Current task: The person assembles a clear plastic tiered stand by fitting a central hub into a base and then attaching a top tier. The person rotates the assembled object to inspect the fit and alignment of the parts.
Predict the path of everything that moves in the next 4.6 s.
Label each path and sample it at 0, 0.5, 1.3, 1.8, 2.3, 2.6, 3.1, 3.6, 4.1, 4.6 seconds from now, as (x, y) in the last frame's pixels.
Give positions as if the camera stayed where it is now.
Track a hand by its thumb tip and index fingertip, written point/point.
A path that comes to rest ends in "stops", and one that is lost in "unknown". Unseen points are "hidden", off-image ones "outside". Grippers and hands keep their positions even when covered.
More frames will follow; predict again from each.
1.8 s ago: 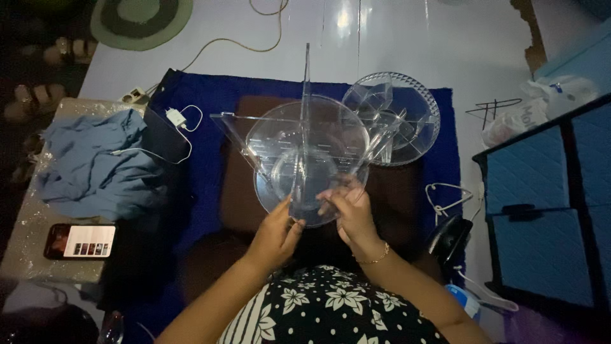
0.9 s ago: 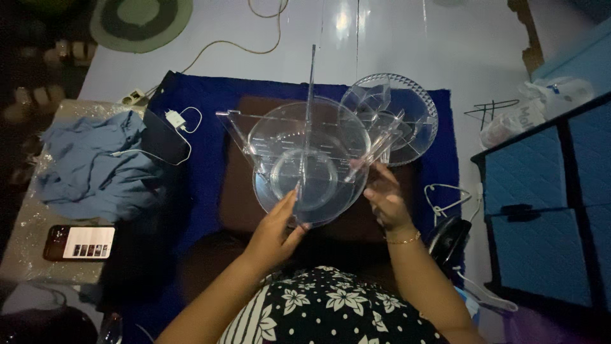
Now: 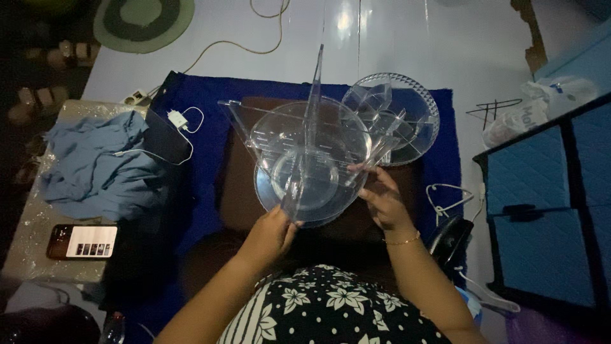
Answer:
left hand: (298, 224)/(298, 218) (294, 223)/(297, 211) (293, 225)/(291, 217) (295, 224)/(297, 214) (297, 226)/(297, 223) (313, 240)/(302, 192) (323, 256)/(329, 223) (312, 244)/(300, 241) (284, 221)/(284, 204) (304, 227)/(226, 186)
right hand: (357, 193)/(358, 169) (363, 185)/(360, 171) (363, 189)/(362, 175) (372, 182)/(367, 164) (365, 186)/(362, 172) (370, 183)/(374, 168) (370, 187)/(374, 167) (363, 180)/(365, 162) (356, 188)/(364, 171) (356, 220)/(394, 148)

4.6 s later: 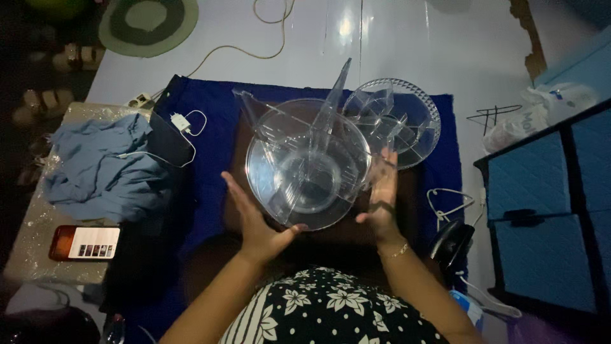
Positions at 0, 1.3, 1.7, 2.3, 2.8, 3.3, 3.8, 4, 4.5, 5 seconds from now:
small clear plastic shelf piece: (407, 134) (407, 134) (407, 134) (398, 131) (446, 204) (358, 223) (343, 204) stops
left hand: (305, 228)/(228, 187) (294, 238)/(263, 188) (296, 235)/(274, 197) (293, 236)/(276, 211) (270, 220)/(232, 195) (290, 220)/(286, 173) (294, 220)/(289, 191) (292, 221)/(294, 194) stops
right hand: (357, 220)/(395, 150) (426, 152)/(445, 149) (399, 141)/(412, 127) (392, 120)/(391, 114) (444, 214)/(448, 209) (363, 229)/(352, 207) (337, 209)/(330, 187) stops

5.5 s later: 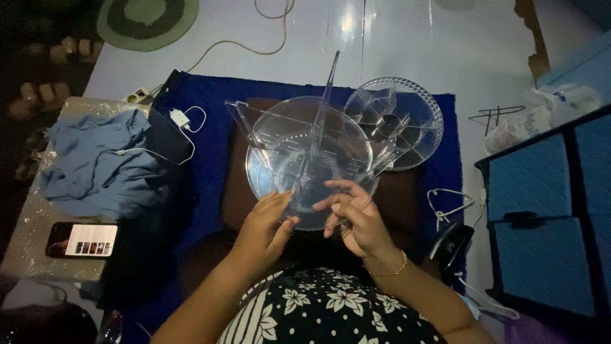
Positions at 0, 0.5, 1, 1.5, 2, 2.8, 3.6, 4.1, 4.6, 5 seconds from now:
left hand: (297, 219)/(296, 192) (296, 220)/(299, 193) (299, 224)/(297, 183) (299, 222)/(299, 185) (299, 224)/(301, 186) (309, 237)/(298, 180) (281, 226)/(286, 193) (276, 226)/(278, 176) (268, 189)/(232, 153) (274, 193)/(236, 156)
right hand: (335, 203)/(327, 184) (336, 202)/(327, 183) (338, 201)/(330, 181) (337, 203)/(329, 184) (344, 202)/(332, 183) (369, 206)/(377, 162) (365, 211)/(370, 196) (383, 196)/(381, 176) (378, 181)/(376, 157) (380, 166)/(375, 157)

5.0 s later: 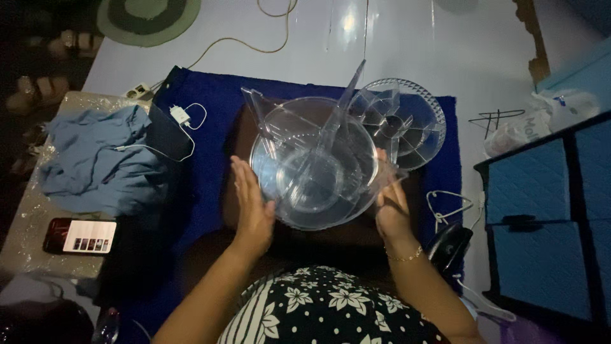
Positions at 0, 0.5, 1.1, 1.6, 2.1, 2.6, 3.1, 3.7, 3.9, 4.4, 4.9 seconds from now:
left hand: (277, 194)/(240, 155) (311, 239)/(295, 161) (310, 229)/(297, 167) (298, 210)/(304, 167) (320, 250)/(301, 167) (296, 231)/(298, 172) (303, 236)/(290, 164) (267, 211)/(224, 149) (255, 231)/(228, 196) (290, 230)/(294, 219) (283, 230)/(291, 213)
right hand: (382, 168)/(377, 159) (339, 236)/(348, 220) (322, 225)/(317, 219) (321, 226)/(319, 221) (367, 219)/(399, 174) (363, 219)/(373, 191) (396, 188)/(399, 172) (368, 197)/(371, 174) (357, 213)/(355, 193) (324, 228)/(317, 213) (319, 228)/(313, 212)

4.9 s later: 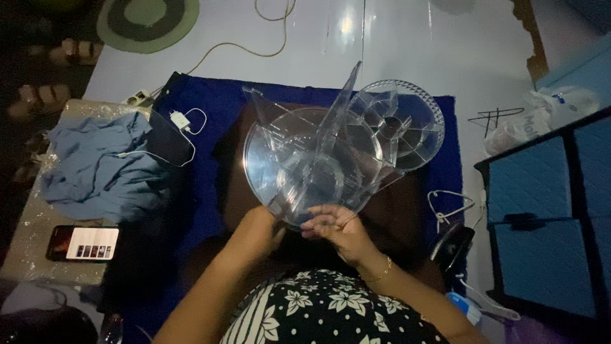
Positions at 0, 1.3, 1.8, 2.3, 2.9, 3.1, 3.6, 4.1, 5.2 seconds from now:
left hand: (283, 229)/(291, 212) (295, 229)/(297, 205) (281, 222)/(276, 191) (264, 217)/(244, 193) (296, 230)/(288, 191) (294, 230)/(285, 192) (292, 232)/(287, 195) (274, 218)/(264, 185) (306, 226)/(307, 190)
right hand: (319, 227)/(313, 212) (349, 223)/(369, 190) (338, 229)/(350, 201) (326, 241)/(335, 214) (345, 225)/(372, 182) (347, 224)/(372, 184) (351, 225)/(369, 199) (347, 226)/(357, 211) (327, 231)/(326, 224)

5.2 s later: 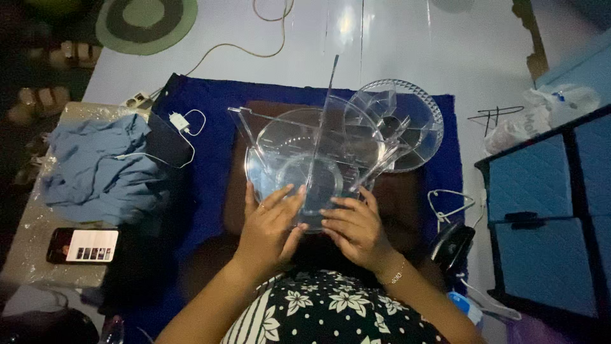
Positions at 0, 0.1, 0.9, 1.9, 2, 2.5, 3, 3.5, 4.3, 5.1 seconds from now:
left hand: (305, 227)/(305, 191) (304, 226)/(303, 191) (300, 238)/(289, 192) (284, 234)/(285, 186) (282, 237)/(282, 185) (301, 238)/(289, 199) (299, 226)/(294, 212) (313, 237)/(307, 201) (314, 267)/(322, 252) (263, 176)/(262, 165)
right hand: (326, 232)/(325, 225) (326, 232)/(324, 226) (361, 224)/(371, 193) (350, 222)/(355, 204) (352, 222)/(356, 203) (341, 229)/(360, 196) (344, 224)/(360, 195) (371, 203)/(378, 174) (347, 216)/(360, 188) (366, 186)/(366, 179)

